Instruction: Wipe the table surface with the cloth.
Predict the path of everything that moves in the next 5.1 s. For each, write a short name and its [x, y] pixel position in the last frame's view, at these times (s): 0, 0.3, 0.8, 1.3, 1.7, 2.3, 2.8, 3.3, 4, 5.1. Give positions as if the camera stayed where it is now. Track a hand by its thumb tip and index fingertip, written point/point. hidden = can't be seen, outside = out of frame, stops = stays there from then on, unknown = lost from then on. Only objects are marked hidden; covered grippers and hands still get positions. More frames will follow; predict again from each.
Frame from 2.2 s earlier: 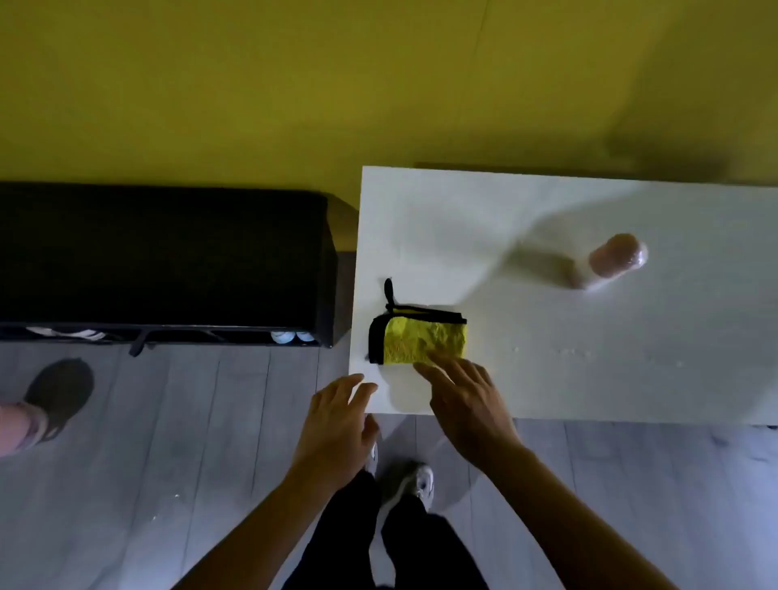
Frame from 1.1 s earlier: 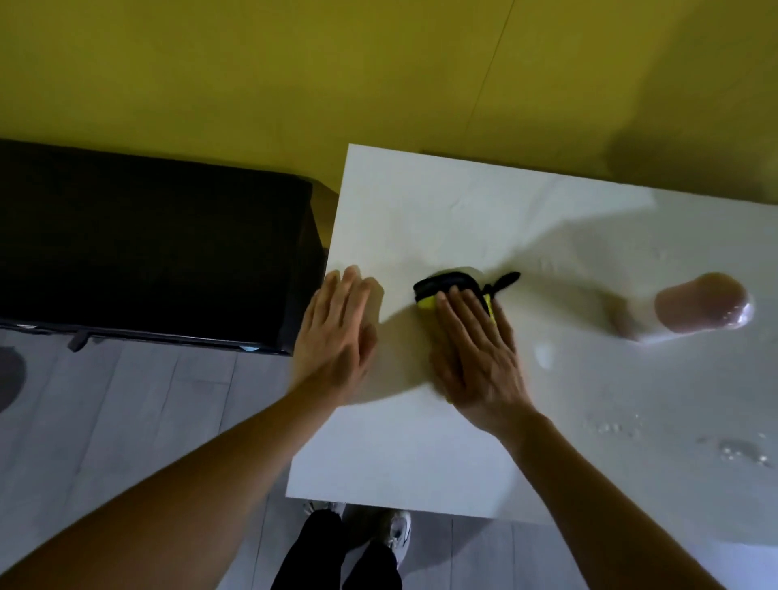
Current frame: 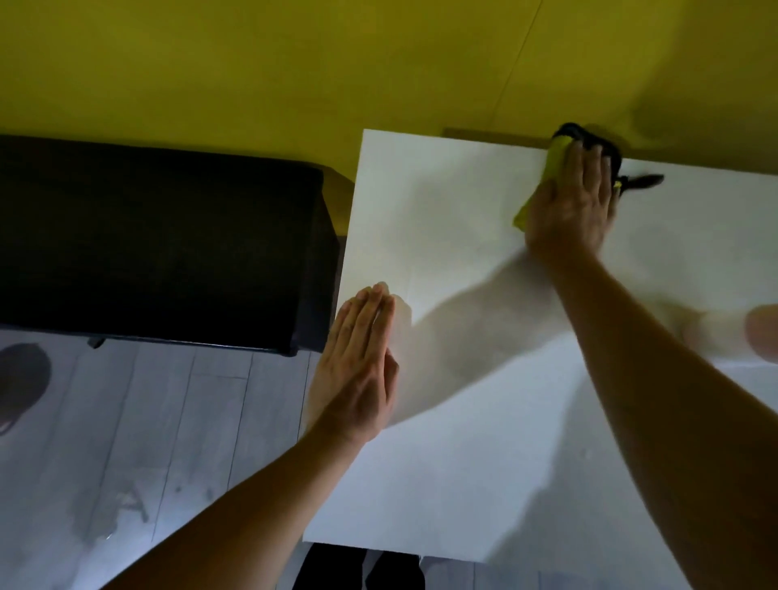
yellow cloth with black trim: [574, 180] [382, 178] [574, 217] [513, 250] [381, 281] [540, 328] [496, 389] [329, 439] [332, 502] [461, 379]
left hand: [385, 344]/[382, 298] [382, 346]/[380, 297] [377, 342]/[380, 296] [358, 386]/[360, 348] [337, 458]/[317, 405] [333, 456]/[317, 401] [330, 458]/[315, 403] [281, 524]/[286, 473] [278, 517]/[290, 464] [336, 491]/[336, 456]
right hand: [546, 182]/[578, 148] [363, 194]/[365, 147] [543, 219]/[578, 180] [489, 255]/[500, 217] [357, 300]/[368, 246] [502, 328]/[535, 291] [471, 393]/[483, 344] [308, 452]/[316, 393] [307, 513]/[323, 458] [431, 385]/[455, 332]

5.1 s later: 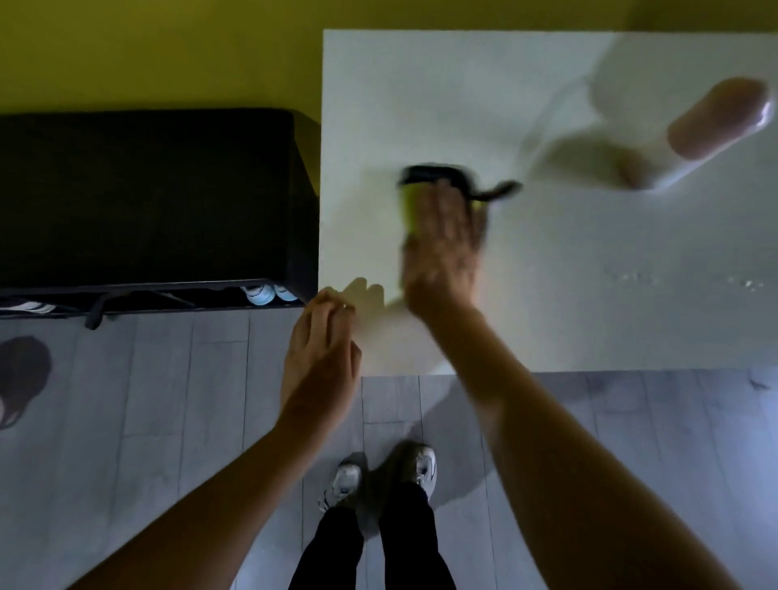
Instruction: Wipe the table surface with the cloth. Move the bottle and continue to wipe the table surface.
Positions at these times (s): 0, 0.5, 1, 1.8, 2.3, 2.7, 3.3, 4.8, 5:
yellow cloth with black trim: [441, 217] [548, 151] [534, 125] [524, 269] [709, 256] [710, 254] [705, 256] [680, 123] [626, 105]
pink and white bottle: [693, 136] [693, 136] [693, 136] [693, 136] [693, 136] [689, 137] [397, 153] [386, 153] [386, 153]
left hand: [343, 342]/[339, 315] [417, 250]/[410, 210] [418, 245]/[408, 203] [416, 245]/[410, 208] [540, 216]/[510, 174] [706, 167]/[669, 120] [435, 177]/[388, 147] [457, 222]/[451, 179] [461, 220]/[453, 179]
right hand: [417, 236]/[432, 181] [521, 161]/[554, 120] [512, 139]/[526, 102] [497, 294]/[524, 243] [678, 262]/[718, 228] [678, 262]/[721, 229] [672, 260]/[719, 227] [652, 130]/[674, 98] [598, 111]/[619, 78]

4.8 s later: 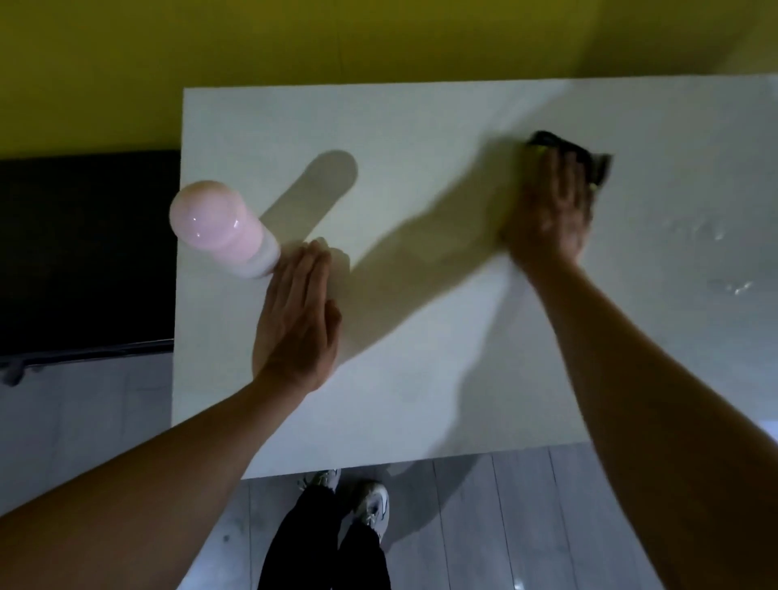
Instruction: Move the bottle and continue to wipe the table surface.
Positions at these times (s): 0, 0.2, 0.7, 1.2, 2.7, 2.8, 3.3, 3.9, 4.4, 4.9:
yellow cloth with black trim: [556, 182] [502, 164] [539, 122] [414, 103] [523, 223] [467, 253] [624, 367] [665, 373] [559, 381] [715, 317]
left hand: [325, 300]/[319, 252] [330, 297]/[322, 251] [327, 296]/[321, 250] [323, 295]/[316, 249] [317, 297]/[317, 251] [316, 299]/[318, 253] [326, 306]/[327, 260] [464, 298]/[465, 253] [462, 291]/[467, 247] [466, 290]/[466, 247]
right hand: [526, 192]/[552, 154] [472, 171]/[495, 134] [509, 126]/[539, 93] [396, 121]/[401, 70] [496, 239]/[520, 202] [445, 274]/[461, 233] [592, 386]/[617, 340] [639, 391]/[657, 345] [536, 406]/[542, 353] [670, 326]/[720, 285]

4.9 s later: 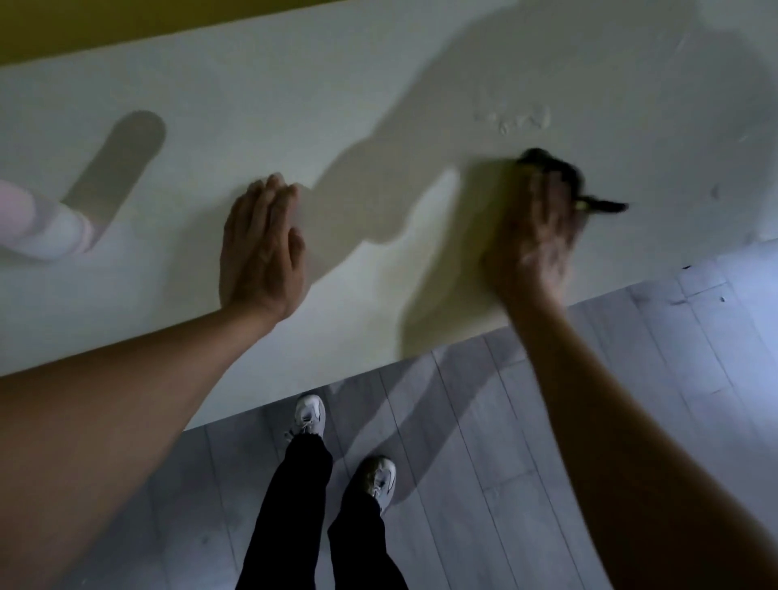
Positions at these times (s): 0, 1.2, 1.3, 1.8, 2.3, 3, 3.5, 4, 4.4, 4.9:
yellow cloth with black trim: [542, 202] [549, 133] [512, 135] [514, 99] [347, 111] [351, 32] [252, 31] [350, 23] [483, 22] [443, 118]
left hand: [292, 227]/[286, 184] [282, 226]/[273, 181] [282, 225]/[272, 183] [272, 163]/[261, 124] [265, 129]/[250, 89] [259, 128]/[246, 83] [257, 127]/[236, 90] [257, 130]/[238, 89] stops
right hand: [507, 222]/[540, 170] [527, 144]/[556, 106] [485, 146]/[506, 111] [487, 118]/[505, 76] [339, 131]/[329, 87] [340, 48]/[339, 17] [237, 68]/[219, 21] [340, 36]/[344, 2] [462, 35]/[480, 1] [430, 145]/[434, 100]

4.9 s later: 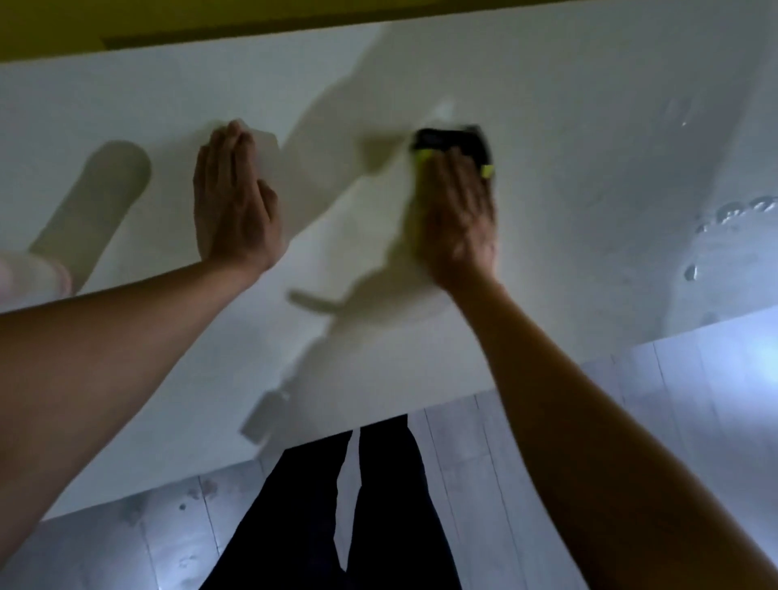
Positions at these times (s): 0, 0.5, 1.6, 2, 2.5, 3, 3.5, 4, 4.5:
yellow cloth with black trim: [451, 182] [343, 320] [727, 269] [555, 298] [517, 252] [563, 182] [631, 119] [627, 72] [528, 42]
left hand: [254, 182]/[234, 131] [265, 185]/[244, 135] [486, 240]/[485, 199] [471, 238]/[467, 195] [465, 231]/[456, 194] [469, 235]/[456, 193] [434, 167]/[421, 127] [430, 143]/[416, 94] [423, 141]/[408, 95]
right hand: [434, 209]/[443, 161] [328, 355]/[316, 309] [699, 279]/[731, 248] [544, 323]/[540, 282] [491, 278]/[489, 235] [545, 199]/[555, 158] [608, 135]/[632, 91] [601, 83]/[618, 41] [514, 54]/[508, 8]

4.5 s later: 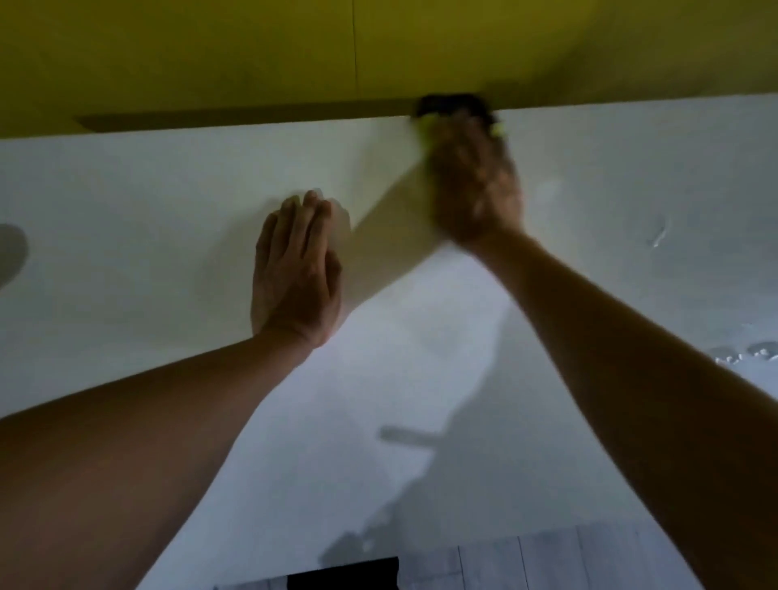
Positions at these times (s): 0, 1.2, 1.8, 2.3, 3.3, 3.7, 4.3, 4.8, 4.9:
yellow cloth with black trim: [463, 150] [426, 214] [395, 371] [540, 400] outside [600, 405] [586, 321] [753, 249] [639, 233]
left hand: [328, 248]/[319, 198] [332, 251]/[320, 199] [329, 254]/[322, 203] [462, 367]/[464, 310] [527, 371]/[526, 320] [527, 367]/[523, 320] [517, 363]/[497, 316] [497, 266]/[488, 212] [493, 265]/[480, 212]
right hand: [447, 161]/[442, 115] [417, 235]/[407, 190] [378, 402]/[371, 353] [514, 427]/[515, 372] [769, 423]/outside [577, 438]/[574, 387] [571, 345]/[560, 295] [714, 258]/[746, 221] [623, 249]/[631, 207]

